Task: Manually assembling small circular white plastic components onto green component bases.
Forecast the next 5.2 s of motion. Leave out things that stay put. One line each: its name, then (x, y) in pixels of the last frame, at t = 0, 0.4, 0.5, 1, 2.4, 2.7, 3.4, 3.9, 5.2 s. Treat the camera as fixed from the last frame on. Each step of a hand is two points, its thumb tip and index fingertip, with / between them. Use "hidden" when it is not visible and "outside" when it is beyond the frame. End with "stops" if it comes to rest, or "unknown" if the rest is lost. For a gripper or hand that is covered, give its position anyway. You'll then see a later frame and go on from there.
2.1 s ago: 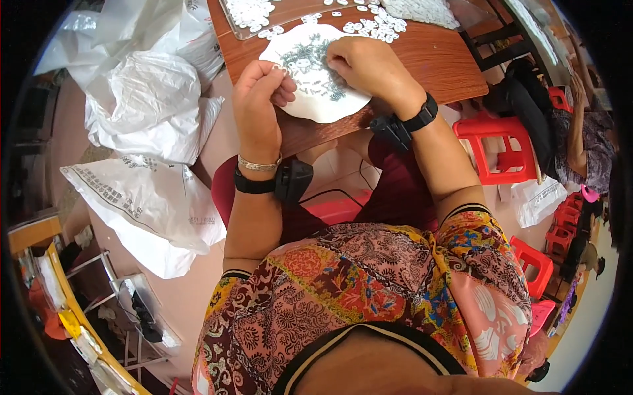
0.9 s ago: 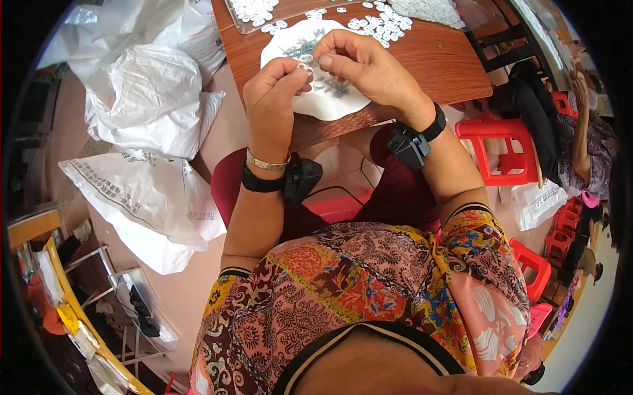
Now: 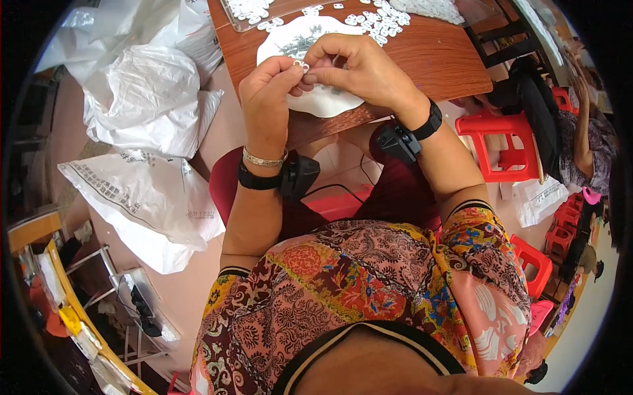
small white plastic base piece: (301, 65) (301, 65) (295, 64) (315, 73) (284, 61) (279, 63) (299, 64) (305, 64) (310, 66)
left hand: (297, 67)/(305, 70) (295, 66)/(303, 69) (289, 65)/(298, 68) (307, 73)/(309, 74) (280, 63)/(285, 68) (275, 64)/(282, 67) (295, 66)/(303, 72) (301, 68)/(303, 73) (311, 75)/(313, 82)
right hand: (311, 76)/(310, 67) (309, 72)/(313, 70) (311, 67)/(318, 69) (310, 60)/(323, 73) (307, 72)/(310, 70) (314, 66)/(315, 63) (320, 50)/(314, 53) (319, 53)/(313, 60) (313, 68)/(329, 73)

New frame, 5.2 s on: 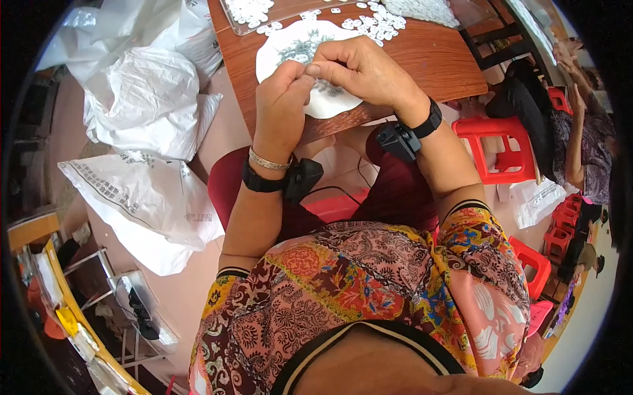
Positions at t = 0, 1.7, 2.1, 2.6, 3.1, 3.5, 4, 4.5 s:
small white plastic base piece: (308, 69) (244, 66) (248, 75) (249, 77) (266, 67) (271, 67) (290, 68) (303, 66)
white oval plastic cap: hidden hidden hidden hidden hidden hidden (339, 19) (310, 57)
left hand: (309, 77)/(310, 84) (239, 72)/(248, 78) (244, 76)/(252, 81) (242, 80)/(252, 83) (263, 67)/(270, 73) (267, 68)/(274, 75) (284, 69)/(292, 72) (296, 67)/(310, 67)

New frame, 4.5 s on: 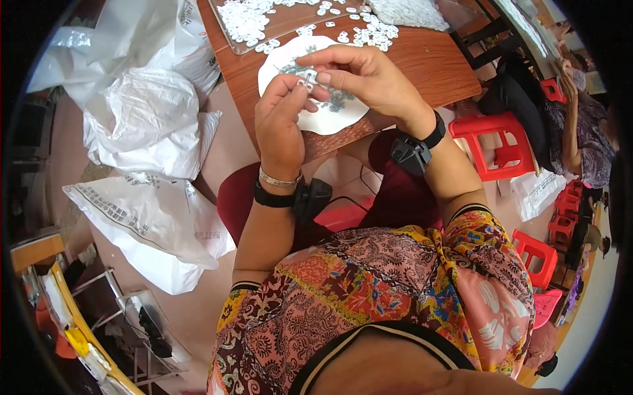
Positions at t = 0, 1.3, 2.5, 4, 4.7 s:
small white plastic base piece: (305, 85) (305, 88) (302, 86) (311, 95) outside
white oval plastic cap: (311, 76) (310, 72) (304, 79) (313, 92) outside
left hand: (299, 87)/(312, 86) (299, 89)/(305, 95) (299, 89)/(308, 94) (299, 89)/(313, 97) (273, 87)/(289, 87)
right hand: (321, 77)/(301, 62) (320, 74)/(312, 66) (314, 93)/(306, 76) (312, 101)/(304, 83) outside

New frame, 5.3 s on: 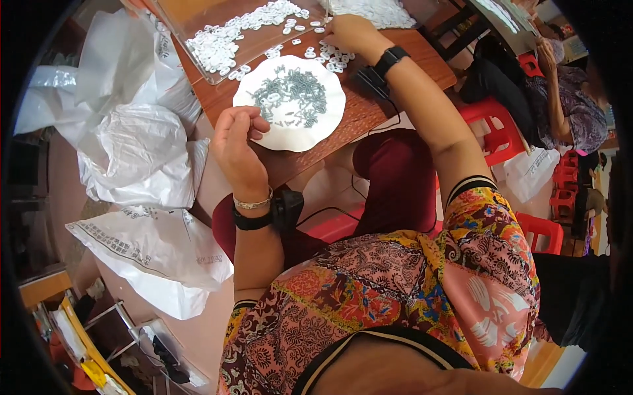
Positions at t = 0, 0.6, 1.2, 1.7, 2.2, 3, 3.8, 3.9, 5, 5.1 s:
small white plastic base piece: hidden hidden (289, 59) (263, 108) (226, 114) (248, 113) (276, 110) stops
tiny metal spring: hidden hidden hidden hidden hidden (279, 91) (280, 103) (279, 103) (279, 110) (279, 109)
right hand: (326, 40)/(327, 34) (321, 40)/(323, 36) (296, 60)/(295, 59) (271, 108)/(277, 107) (283, 120)/(278, 116) (286, 94)/(285, 90) (285, 104)/(282, 100) (285, 105)/(282, 99) (283, 110)/(284, 106) (283, 109)/(282, 105)

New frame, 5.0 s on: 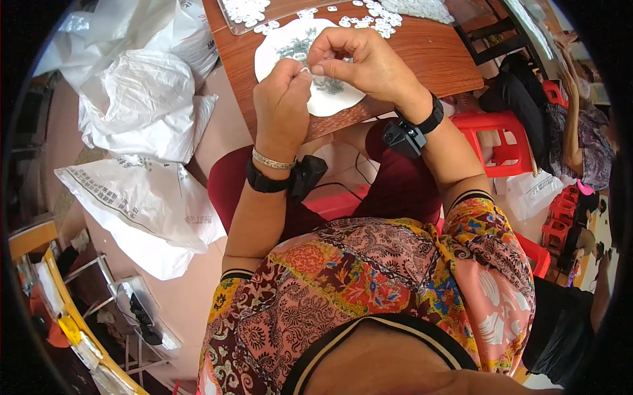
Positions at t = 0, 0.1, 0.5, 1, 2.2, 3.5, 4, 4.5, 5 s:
small white plastic base piece: (306, 72) (305, 70) (301, 66) (302, 68) (285, 65) (285, 63) (291, 68) stops
white oval plastic cap: hidden hidden hidden hidden (305, 46) (298, 54) (297, 53) (293, 61) (294, 64)
left hand: (304, 74)/(306, 80) (304, 73)/(306, 79) (301, 71)/(305, 78) (301, 73)/(305, 80) (279, 66)/(291, 66) (280, 64)/(290, 66) (288, 68)/(294, 75) (289, 69)/(296, 75) (285, 66)/(300, 74)
right hand: (314, 68)/(315, 65) (314, 67)/(313, 63) (316, 62)/(311, 61) (316, 63)/(317, 62) (313, 39)/(305, 37) (305, 58)/(294, 51) (305, 54)/(295, 49) (303, 67)/(292, 58) (301, 79)/(285, 58)

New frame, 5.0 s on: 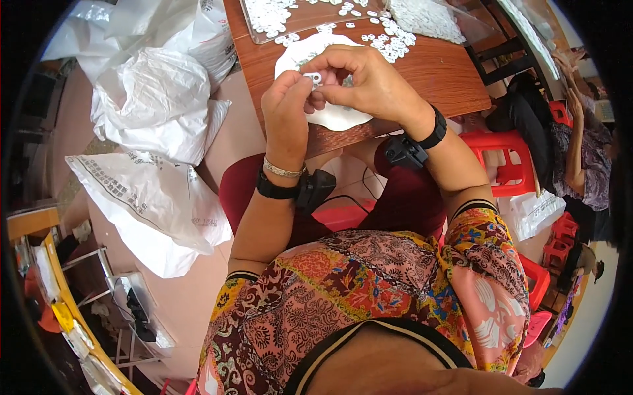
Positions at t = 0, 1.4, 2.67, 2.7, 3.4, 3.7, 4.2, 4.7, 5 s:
small white plastic base piece: hidden hidden hidden hidden (314, 75) (317, 76) (303, 74) (286, 73) (293, 73)
left hand: (305, 79)/(318, 87) (285, 76)/(299, 82) (295, 74)/(308, 81) (296, 73)/(308, 80) (305, 76)/(313, 85) (310, 78)/(316, 86) (303, 76)/(309, 85) (287, 74)/(293, 82) (292, 74)/(299, 84)
right hand: (319, 92)/(305, 71) outside (360, 34)/(363, 29) (360, 32)/(363, 27) (322, 78)/(318, 73) (323, 80)/(321, 76) (332, 76)/(328, 71) (330, 88)/(332, 86) (327, 84)/(332, 82)

